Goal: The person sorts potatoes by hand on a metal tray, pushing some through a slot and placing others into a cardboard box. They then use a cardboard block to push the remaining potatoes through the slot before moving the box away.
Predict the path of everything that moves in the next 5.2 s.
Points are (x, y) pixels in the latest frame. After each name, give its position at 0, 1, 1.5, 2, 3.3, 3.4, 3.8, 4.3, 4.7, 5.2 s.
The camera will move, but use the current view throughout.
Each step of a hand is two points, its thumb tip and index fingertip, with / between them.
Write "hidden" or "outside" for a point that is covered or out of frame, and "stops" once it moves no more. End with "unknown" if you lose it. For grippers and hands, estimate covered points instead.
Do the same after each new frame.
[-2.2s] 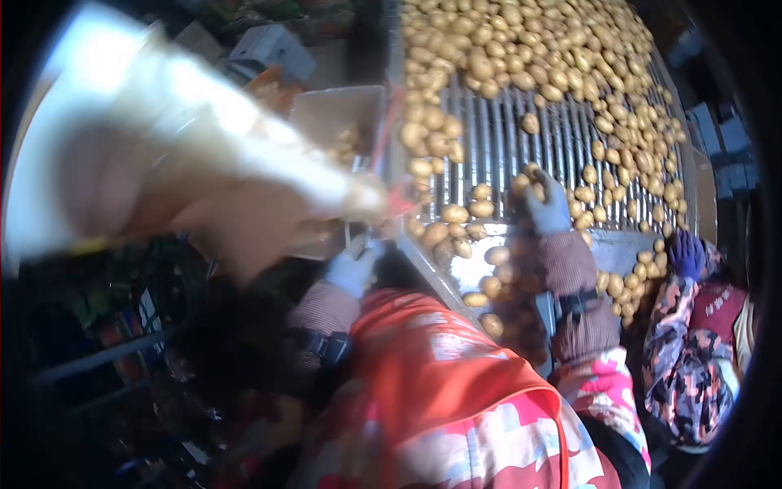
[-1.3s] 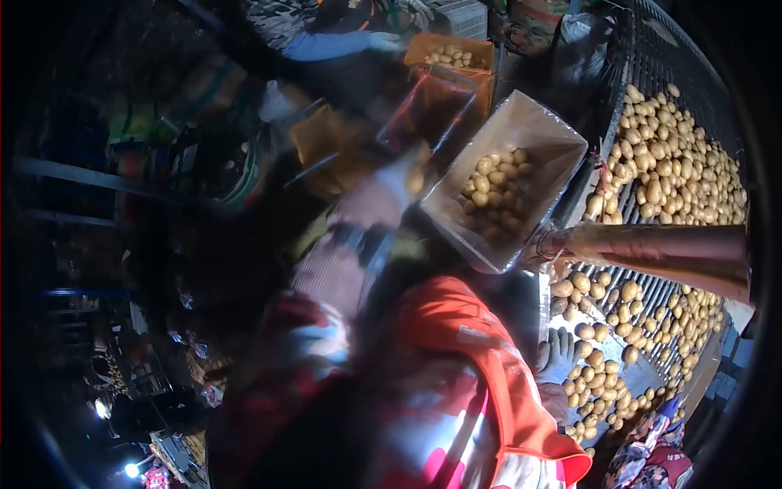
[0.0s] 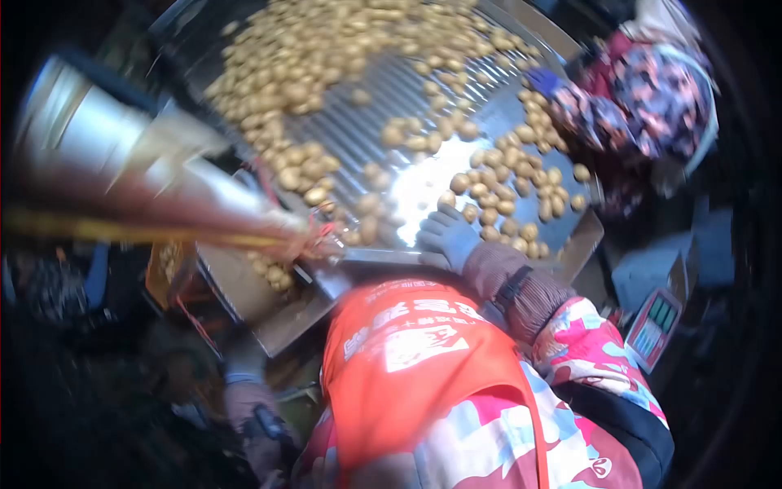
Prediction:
small golden potato: hidden hidden (471, 232) (454, 260) (296, 315) (311, 320) (358, 318) (377, 294) (377, 295) (315, 361)
pinkish oval potato: hidden hidden hidden hidden (367, 226) (367, 226) (367, 226) (384, 268) (377, 271) (311, 329)
left hand: (252, 313)/(263, 306) (421, 215)/(430, 232) (471, 217)/(479, 217) (469, 256)/(471, 232) (275, 291)/(287, 280) (288, 294)/(299, 283) (356, 294)/(358, 277) (359, 252)/(375, 246) (344, 265)/(373, 252) (277, 333)/(299, 307)
right hand: (427, 258)/(426, 241) (511, 167)/(504, 149) (515, 147)/(515, 136) (511, 160)/(506, 156) (485, 221)/(475, 198) (480, 199)/(473, 177) (394, 230)/(378, 214) (383, 236)/(366, 224) (356, 172)/(339, 159) (312, 295)/(309, 308)

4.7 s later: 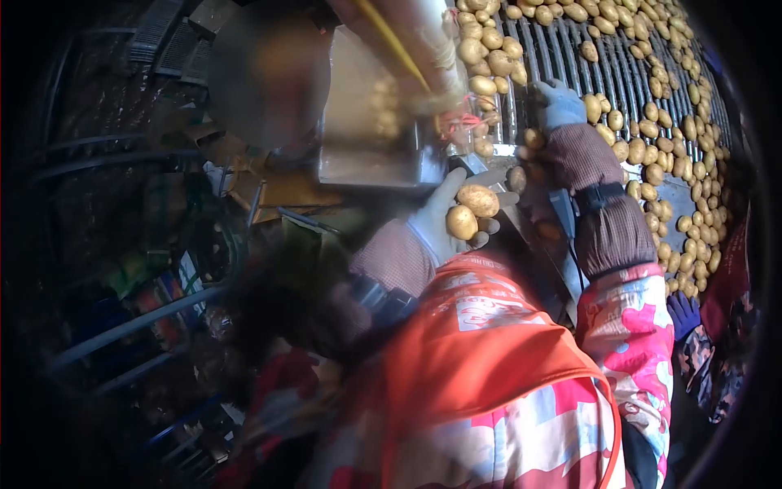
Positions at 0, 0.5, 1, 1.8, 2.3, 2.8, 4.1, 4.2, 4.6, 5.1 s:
small golden potato: (461, 222) (353, 229) (341, 195) hidden hidden hidden hidden hidden hidden hidden
pinkish oval potato: (478, 200) (376, 195) hidden hidden hidden hidden hidden hidden hidden hidden
blemished oval potato: hidden hidden hidden hidden hidden hidden (537, 244) (540, 244) (381, 183) (480, 237)
pale yellow potato: hidden hidden hidden hidden hidden hidden (662, 225) (652, 221) (396, 156) hidden
yellow oval potato: hidden hidden hidden hidden hidden hidden hidden hidden (630, 237) (565, 193)
left hand: (459, 169)/(493, 183) (341, 175)/(383, 169) (347, 177)/(346, 168) (544, 209)/(547, 224) (563, 196)/(555, 218) (562, 191)/(559, 213) (559, 216)/(566, 233) (565, 219)/(572, 233) (386, 147)/(411, 146) (501, 201)/(519, 206)
right hand: (536, 104)/(530, 78) (405, 168)/(391, 176) (527, 225)/(535, 197) (609, 314)/(633, 305) (650, 294)/(659, 286) (638, 275)/(651, 261) (649, 232)/(664, 208) (630, 229)/(646, 205) (637, 228)/(640, 214) (573, 199)/(584, 171)

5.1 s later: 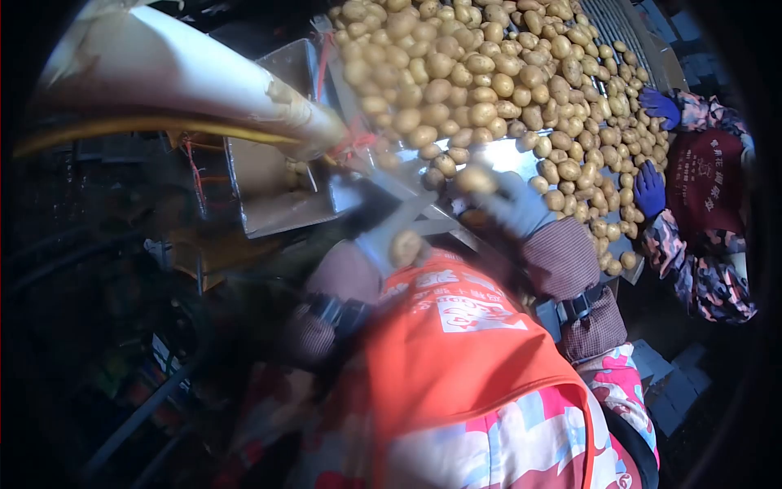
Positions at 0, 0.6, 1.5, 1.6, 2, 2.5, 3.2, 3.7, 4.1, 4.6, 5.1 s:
blemished oval potato: (406, 248) (301, 256) (348, 262) (292, 247) (344, 267) (406, 261) (277, 228) (312, 259) (286, 256) hidden hidden
small round potato: hidden hidden (362, 234) (293, 215) hidden hidden hidden hidden hidden hidden hidden
left hand: (415, 209)/(435, 207) (290, 216)/(312, 206) (349, 218)/(376, 209) (325, 228)/(332, 214) (344, 229)/(368, 220) (422, 239)/(432, 215) (258, 199)/(282, 190) (309, 209)/(332, 213) (227, 192)/(244, 186) (320, 199)/(335, 205) (532, 196)/(531, 175)
right hand: (486, 185)/(491, 153) (491, 207)/(490, 165) (428, 191)/(418, 151) (439, 140)/(427, 105) (498, 184)/(487, 156) (442, 149)/(435, 121) (463, 142)/(448, 123) (411, 238)/(406, 206) (422, 229)/(407, 200) (508, 249)/(515, 229) (563, 283)/(577, 267)

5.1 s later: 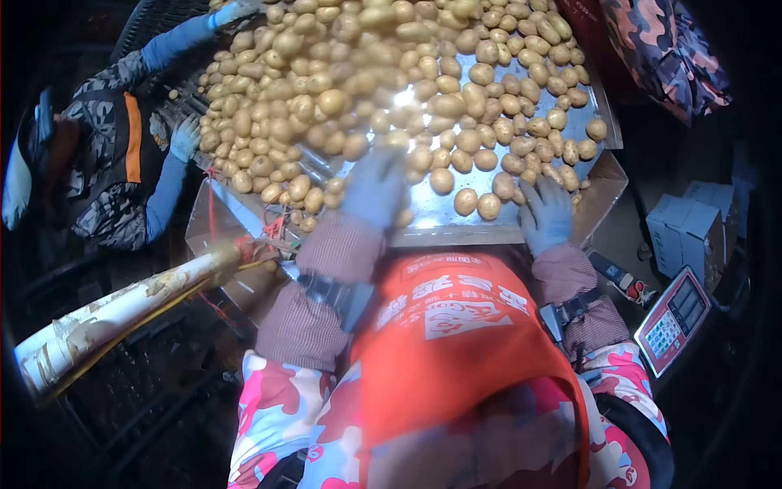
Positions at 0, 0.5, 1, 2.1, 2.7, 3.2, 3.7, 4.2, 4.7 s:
round yellow potato: hidden hidden (389, 220) (375, 270) (330, 333) (307, 385) hidden hidden hidden
pinkish brown potato: hidden hidden hidden (384, 86) (310, 314) hidden hidden hidden hidden
left hand: (401, 168)/(394, 149) (436, 177)/(417, 148) (377, 206)/(392, 196) (378, 248)/(377, 238) (314, 328)/(319, 320) (289, 388)/(288, 380) (281, 324)/(288, 317) (402, 208)/(417, 215) (396, 199)/(410, 209)
right hand: (527, 207)/(526, 182) (530, 205)/(527, 183) (466, 99)/(458, 82) (377, 107)/(373, 80) (288, 311)/(294, 315) (267, 305)/(254, 303) (381, 240)/(370, 219) (476, 225)/(474, 202) (566, 211)/(572, 192)

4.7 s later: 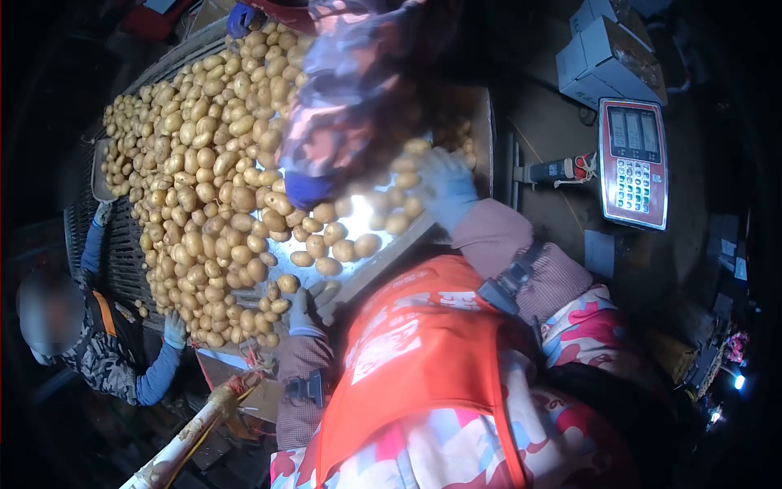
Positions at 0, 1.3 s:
right hand: (419, 188)/(409, 169) (464, 205)/(460, 193)

